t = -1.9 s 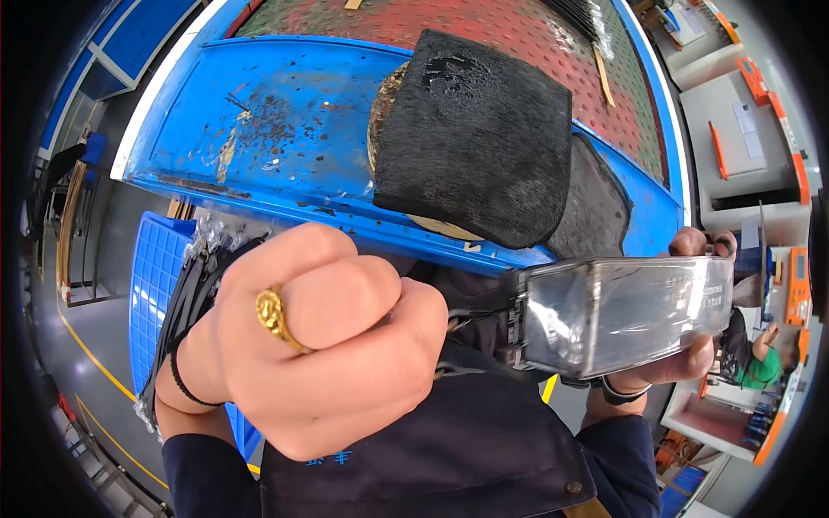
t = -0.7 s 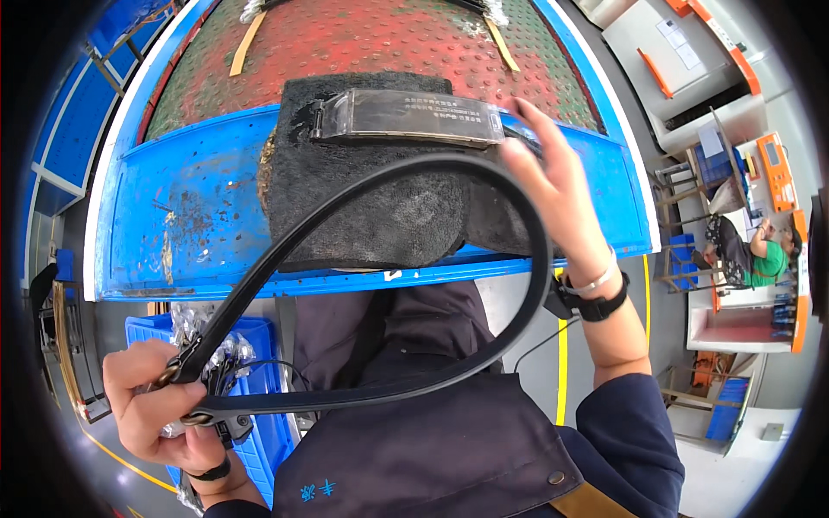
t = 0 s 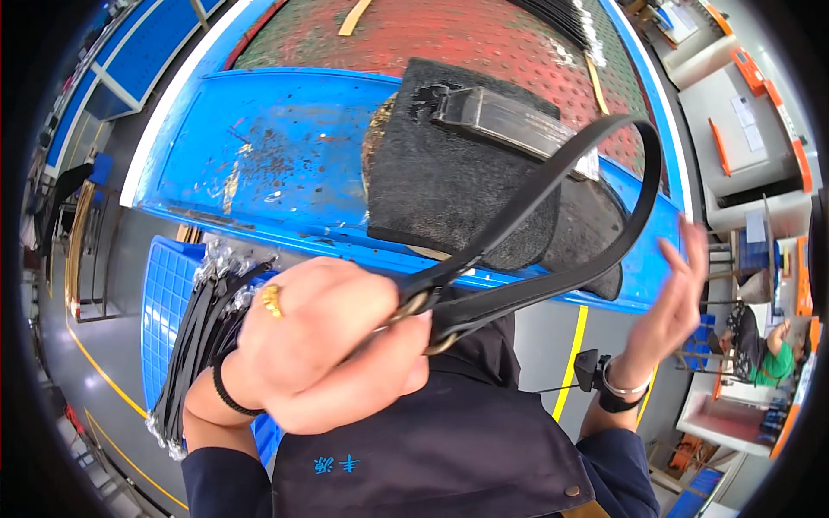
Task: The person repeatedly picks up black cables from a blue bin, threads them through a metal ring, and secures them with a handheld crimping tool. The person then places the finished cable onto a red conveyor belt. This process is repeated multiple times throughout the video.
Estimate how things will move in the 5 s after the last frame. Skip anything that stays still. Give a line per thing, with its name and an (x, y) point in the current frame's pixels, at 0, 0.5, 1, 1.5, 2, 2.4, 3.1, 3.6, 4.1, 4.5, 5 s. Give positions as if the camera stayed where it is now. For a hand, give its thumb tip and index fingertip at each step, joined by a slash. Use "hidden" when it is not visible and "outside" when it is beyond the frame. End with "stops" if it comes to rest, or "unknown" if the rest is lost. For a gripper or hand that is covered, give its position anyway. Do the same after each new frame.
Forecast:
black leather strap with metal rings: (641, 124) (647, 177) (640, 194) (569, 315) (563, 404) (577, 351) (536, 380) (533, 392) (600, 327) (393, 33) (450, 6)
left hand: (413, 345)/(424, 329) (440, 349)/(432, 342) (432, 340)/(434, 342) (349, 349)/(372, 339) (369, 384)/(400, 372) (362, 385)/(384, 370) (417, 408)/(399, 387) (407, 403)/(399, 386) (375, 364)/(353, 335) (188, 186)/(214, 188) (193, 233)/(204, 212)
right hand: (679, 267)/(660, 241) (479, 419)/(487, 335) (484, 434)/(482, 335) (597, 252)/(593, 225) (518, 430)/(493, 364) (629, 350)/(612, 293) (553, 445)/(501, 367) (552, 438)/(499, 357) (602, 246)/(605, 218) (576, 269)/(583, 242) (565, 183)/(588, 127)

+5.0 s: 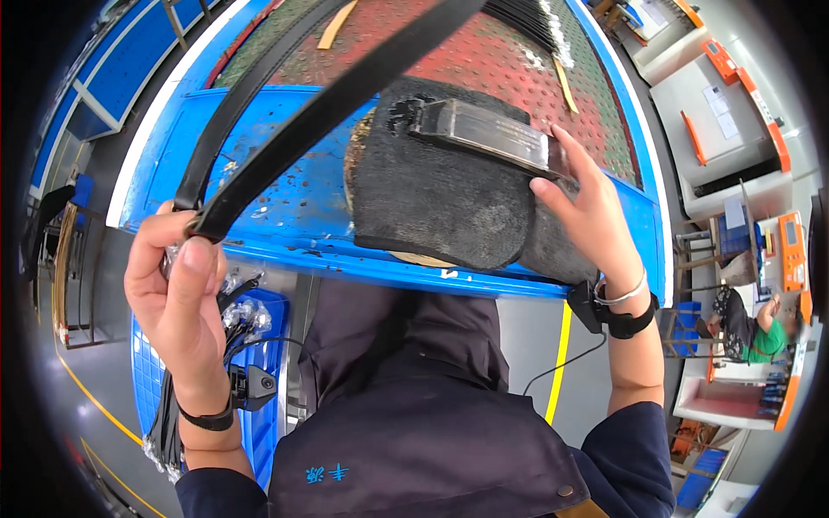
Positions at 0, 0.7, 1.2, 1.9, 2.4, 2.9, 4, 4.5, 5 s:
clear plastic edge-paint applicator: (490, 135) (655, 239) (565, 284) (570, 290) (570, 304) (673, 265) (490, 142) stops
black leather strap with metal rings: (427, 26) (506, 100) (517, 134) (505, 126) (594, 109) (560, 85) (522, 23) (564, 4) (549, 8)
left hand: (190, 246)/(200, 227) (339, 292)/(357, 259) (371, 321)/(402, 290) (367, 320)/(391, 285) (356, 333)/(415, 327) (370, 327)/(363, 296) (354, 301)/(329, 294) (396, 330)/(395, 327) (383, 315)/(379, 308)
right hand: (538, 185)/(558, 131) (732, 285)/(706, 194) (673, 303)/(670, 199) (666, 335)/(685, 220) (686, 320)/(674, 199) (738, 310)/(720, 217) (546, 286)/(544, 270) (441, 388)/(438, 334) (541, 383)/(535, 316)

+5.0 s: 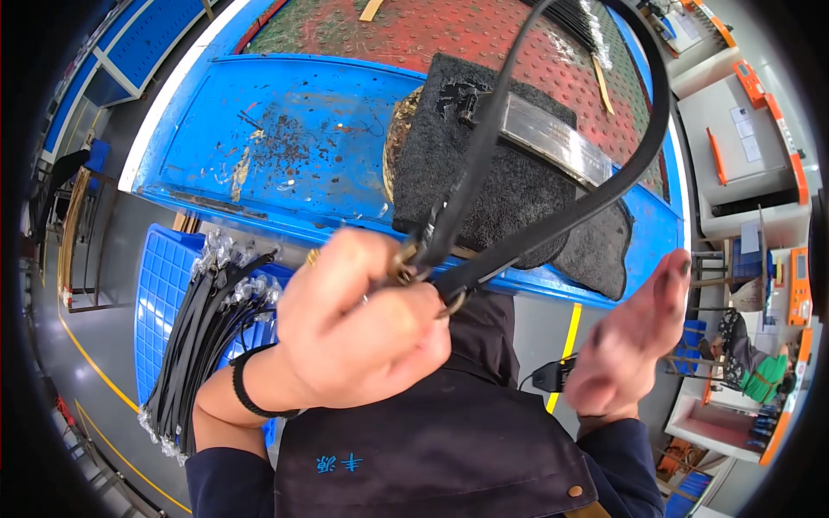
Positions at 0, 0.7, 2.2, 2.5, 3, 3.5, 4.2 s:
black leather strap with metal rings: (635, 18) (637, 176) (643, 169) (639, 167) (667, 155) (701, 168) outside
left hand: (425, 308)/(428, 301) (453, 359)/(420, 331) (438, 369)/(444, 348) (434, 364)/(441, 349) (415, 388)/(415, 377) (426, 399)/(406, 392) (505, 319)/(535, 253)
right hand: (577, 391)/(581, 323) (544, 405)/(552, 337) (562, 413)/(536, 334) (564, 407)/(538, 327) (677, 290)/(679, 247) (601, 278)/(603, 262) (528, 270)/(520, 270)

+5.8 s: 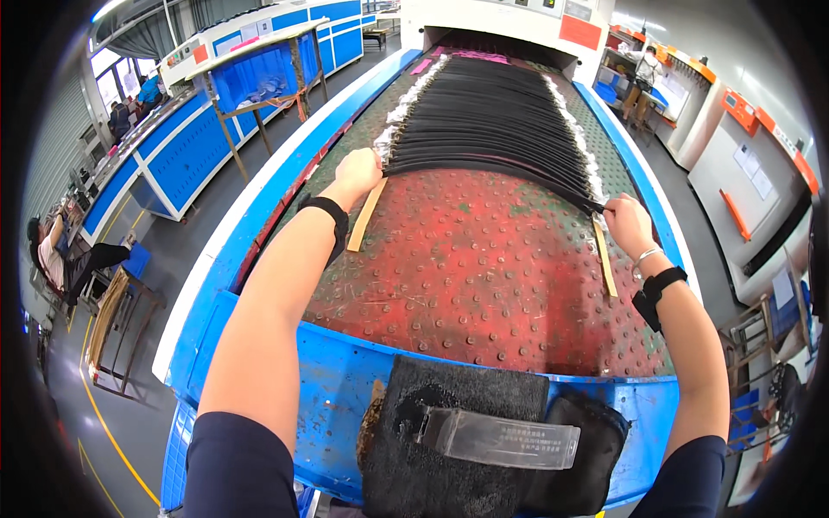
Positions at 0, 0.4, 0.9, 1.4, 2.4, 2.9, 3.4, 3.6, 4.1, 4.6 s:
black leather strap with metal rings: (492, 166) (493, 169) (493, 169) (489, 167) (491, 167) (504, 179) stops
left hand: (374, 173)/(377, 172) (375, 177)/(375, 176) (376, 178)/(374, 177) (377, 178)/(375, 176) (359, 169)/(347, 152) (101, 297)/(127, 249) (224, 488)/(216, 479) (236, 469)/(230, 463) (241, 473)/(233, 466) (230, 498)/(227, 492)
right hand: (612, 213)/(612, 216) (600, 216)/(600, 219) (596, 222)/(596, 219) (596, 224)/(595, 219) (615, 231)/(612, 219) (686, 377)/(687, 356) outside outside outside outside

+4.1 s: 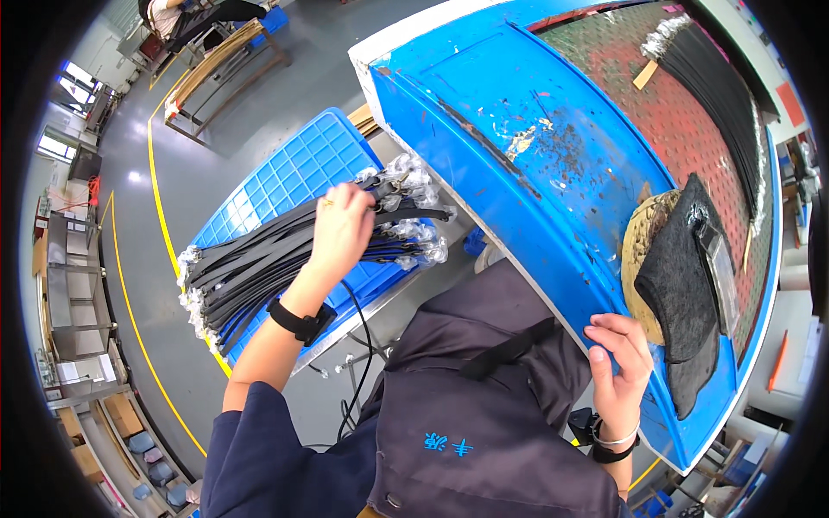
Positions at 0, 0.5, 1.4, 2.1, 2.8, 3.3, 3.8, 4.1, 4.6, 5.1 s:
clear plastic edge-paint applicator: (716, 272) (716, 272) (716, 272) (716, 272) (716, 272) (739, 302) (707, 394) (708, 395) (708, 397) (708, 403)
black leather strap with metal rings: (317, 220) (331, 228) (579, 364) (667, 407) (675, 405) (677, 392) (650, 436) (649, 435) (647, 433) (637, 420)
left hand: (370, 214)/(370, 201) (373, 230)/(376, 219) (527, 346)/(548, 321) (589, 380)/(592, 362) (567, 331)/(608, 338) (583, 344)/(621, 345) (600, 366)/(636, 367) (603, 370)/(637, 369) (603, 370)/(639, 364) (626, 379)/(634, 370)
right hand: (593, 346)/(593, 330) (580, 350)/(578, 332) (740, 424)/(734, 404) (605, 402)/(616, 393) (744, 332)/(769, 313) (753, 348)/(760, 320) (729, 437)/(746, 384) (725, 439)/(746, 383) (726, 445)/(748, 391) (734, 444)/(750, 386)

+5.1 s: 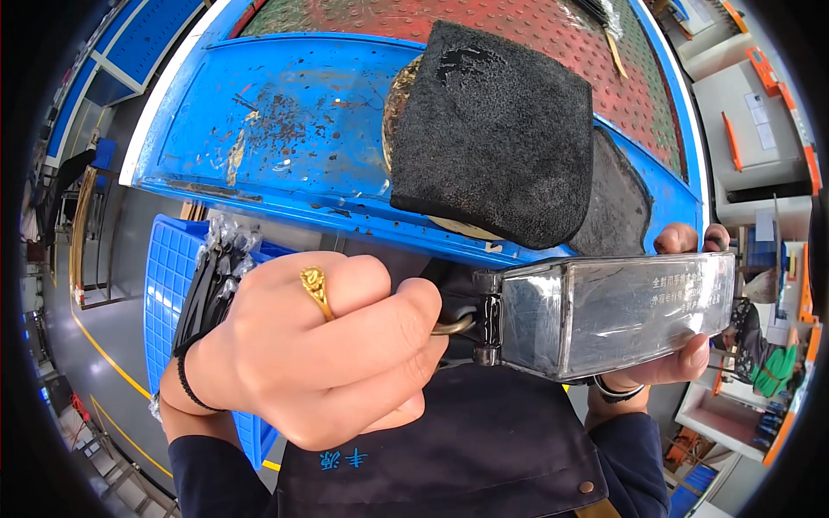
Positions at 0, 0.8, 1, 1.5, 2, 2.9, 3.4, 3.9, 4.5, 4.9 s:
clear plastic edge-paint applicator: (609, 315) (627, 318) (629, 319) (563, 88) (558, 99) stops
black leather strap with metal rings: (518, 365) (508, 361) (544, 378) (592, 282) (604, 255) (610, 258) (589, 279) (595, 284) (601, 338) (607, 336)
left hand: (410, 354)/(420, 334) (418, 370)/(402, 333) (379, 357)/(403, 340) (356, 348)/(367, 325) (396, 332)/(429, 309) (451, 352)/(452, 323) (448, 356)/(451, 331) (428, 351)/(448, 337) (373, 350)/(427, 324) (380, 361)/(432, 334)
right hand: (710, 347)/(703, 218) (715, 371)/(723, 233) (703, 390)/(733, 255) (624, 125)/(630, 91) (637, 243)/(630, 236) (589, 425)/(543, 326) (600, 420)/(527, 310) (585, 415)/(534, 316) (636, 317)/(603, 274) (562, 404)/(545, 326)

